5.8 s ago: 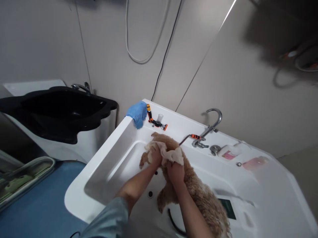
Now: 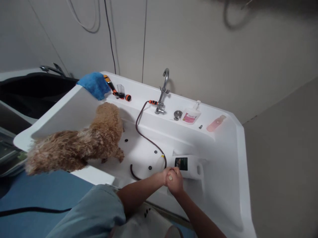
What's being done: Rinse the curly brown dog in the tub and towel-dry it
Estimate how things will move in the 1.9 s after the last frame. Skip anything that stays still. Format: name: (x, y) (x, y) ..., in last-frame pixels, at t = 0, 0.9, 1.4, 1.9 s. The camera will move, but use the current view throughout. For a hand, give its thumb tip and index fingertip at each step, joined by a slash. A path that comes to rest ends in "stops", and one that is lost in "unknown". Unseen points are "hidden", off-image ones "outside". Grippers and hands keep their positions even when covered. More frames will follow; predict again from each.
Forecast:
cream towel: (170, 177) (152, 158) (129, 153) (103, 144)
right hand: (168, 175)/(167, 175) (157, 156)/(156, 155) (159, 137)/(157, 140) (116, 148)/(114, 147)

